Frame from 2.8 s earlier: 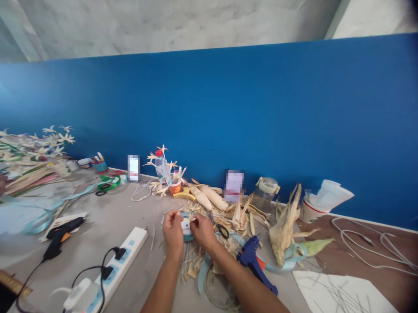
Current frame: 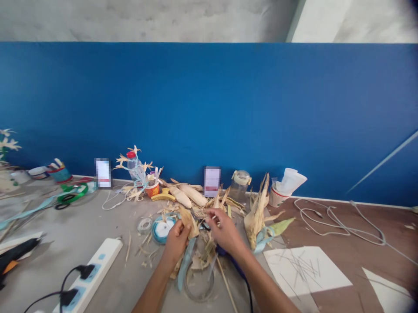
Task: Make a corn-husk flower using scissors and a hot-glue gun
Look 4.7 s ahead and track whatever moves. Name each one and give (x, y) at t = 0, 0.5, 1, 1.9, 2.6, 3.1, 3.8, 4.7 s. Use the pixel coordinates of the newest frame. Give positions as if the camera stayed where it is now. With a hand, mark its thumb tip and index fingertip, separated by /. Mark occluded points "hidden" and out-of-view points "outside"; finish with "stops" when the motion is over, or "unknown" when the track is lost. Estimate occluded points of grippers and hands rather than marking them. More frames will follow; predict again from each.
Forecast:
flat corn-husk strip: (188, 220) (192, 226) (198, 226) (194, 229) (188, 228) stops
left hand: (192, 223)/(191, 226) (194, 229)/(196, 222) (194, 227)/(195, 223) (193, 226)/(192, 240) (186, 223)/(189, 224) (182, 221)/(184, 226) (182, 221)/(183, 233) (183, 222)/(184, 233)
right hand: (207, 221)/(203, 215) (209, 244)/(208, 245) (205, 226)/(206, 231) (200, 222)/(205, 235) (205, 221)/(202, 225) (189, 231)/(193, 218) (212, 201)/(212, 191) (204, 226)/(201, 221)

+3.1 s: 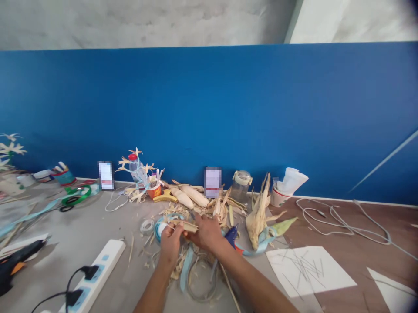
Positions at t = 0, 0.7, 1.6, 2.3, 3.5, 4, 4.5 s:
black-handled scissors: (201, 224) (201, 224) (201, 222) (209, 226) (202, 237) stops
right hand: (191, 231)/(195, 219) (213, 201)/(213, 191) (206, 226)/(202, 222) (210, 230)/(203, 224) (198, 242)/(193, 235) (198, 243)/(196, 241) (198, 242)/(197, 243)

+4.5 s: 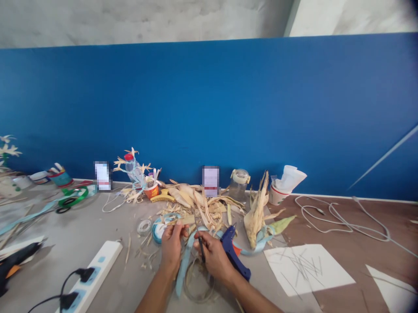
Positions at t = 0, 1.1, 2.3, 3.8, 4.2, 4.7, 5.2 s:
black-handled scissors: (199, 238) (208, 227) (210, 227) (214, 223) (220, 223) (203, 241) (200, 244)
flat corn-husk strip: (187, 229) (198, 231) (200, 234) (202, 232) (191, 226) (172, 223) (184, 224)
left hand: (181, 221)/(185, 229) (199, 233)/(196, 234) (201, 235)/(196, 241) (200, 235)/(195, 239) (190, 224)/(188, 229) (174, 218)/(173, 222) (184, 223)/(183, 226)
right hand: (195, 243)/(194, 243) (199, 238)/(203, 226) (201, 236)/(205, 226) (205, 230)/(210, 219) (210, 226)/(214, 218) (200, 253)/(196, 240) (198, 253)/(194, 242)

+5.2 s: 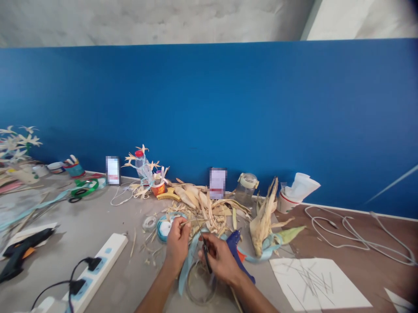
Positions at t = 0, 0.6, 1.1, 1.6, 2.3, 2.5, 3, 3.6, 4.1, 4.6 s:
black-handled scissors: (204, 245) (204, 244) (205, 244) (204, 245) (200, 242) (199, 242) (199, 242) (202, 244) (209, 235) (217, 230)
left hand: (189, 223)/(188, 225) (191, 224)/(190, 227) (191, 224)/(189, 225) (187, 220)/(183, 219) (186, 220)/(186, 215) (185, 220)/(187, 215) (184, 219)/(184, 212) (189, 222)/(188, 213) (190, 222)/(191, 216) (194, 224)/(193, 220)
right hand: (202, 254)/(198, 243) (203, 251)/(199, 245) (205, 253)/(200, 250) (204, 255)/(202, 253) (203, 260)/(201, 258) (203, 260)/(200, 259) (203, 260)/(201, 259) (201, 258)/(200, 255) (212, 238)/(205, 241) (207, 236)/(211, 223)

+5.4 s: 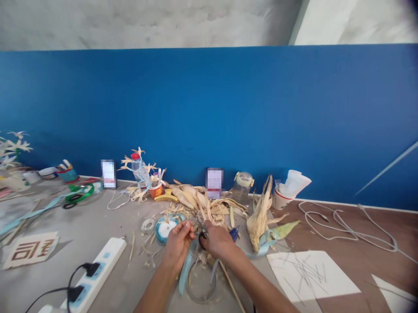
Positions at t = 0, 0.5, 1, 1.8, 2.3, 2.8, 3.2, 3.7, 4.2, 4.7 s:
flat corn-husk strip: (195, 227) (193, 228) (194, 225) (200, 226) (192, 225) (188, 225) (184, 225) (189, 225) stops
thin stem with husk bud: (230, 283) (230, 283) (230, 283) (230, 283) (230, 283) (230, 283) (230, 283) (227, 268) (224, 256) (211, 255)
right hand: (204, 240)/(205, 227) (197, 229)/(195, 220) (196, 222)/(197, 227) (204, 215)/(203, 227) (199, 219)/(200, 229) (198, 243)/(196, 247) (207, 245)/(207, 249) (229, 264)/(220, 260) (225, 256)/(220, 246) (207, 239)/(211, 239)

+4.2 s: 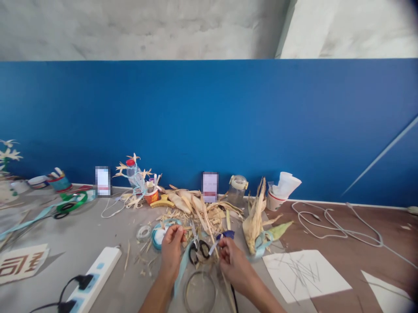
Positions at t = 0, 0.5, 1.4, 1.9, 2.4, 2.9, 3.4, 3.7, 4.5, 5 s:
flat corn-husk strip: (184, 229) (184, 230) (188, 230) (192, 232) (195, 235) (197, 239) (192, 235) (191, 233) (196, 238) (191, 227)
thin stem with husk bud: (220, 259) (208, 258) (202, 243) (197, 234) (199, 237) (203, 238) (201, 236) (192, 232) (201, 238) (227, 236)
left hand: (183, 226)/(184, 229) (184, 226)/(184, 230) (186, 227)/(185, 230) (191, 231)/(191, 235) (192, 234)/(193, 242) (195, 239)/(195, 245) (186, 228)/(184, 236) (191, 231)/(188, 239) (193, 239)/(192, 246) (185, 228)/(182, 237)
right hand: (222, 260)/(217, 251) (203, 243)/(208, 243) (195, 235)/(192, 236) (196, 229)/(196, 240) (197, 227)/(197, 243) (200, 229)/(205, 247) (202, 221)/(198, 237) (191, 231)/(196, 246) (198, 230)/(207, 252) (222, 210)/(220, 230)

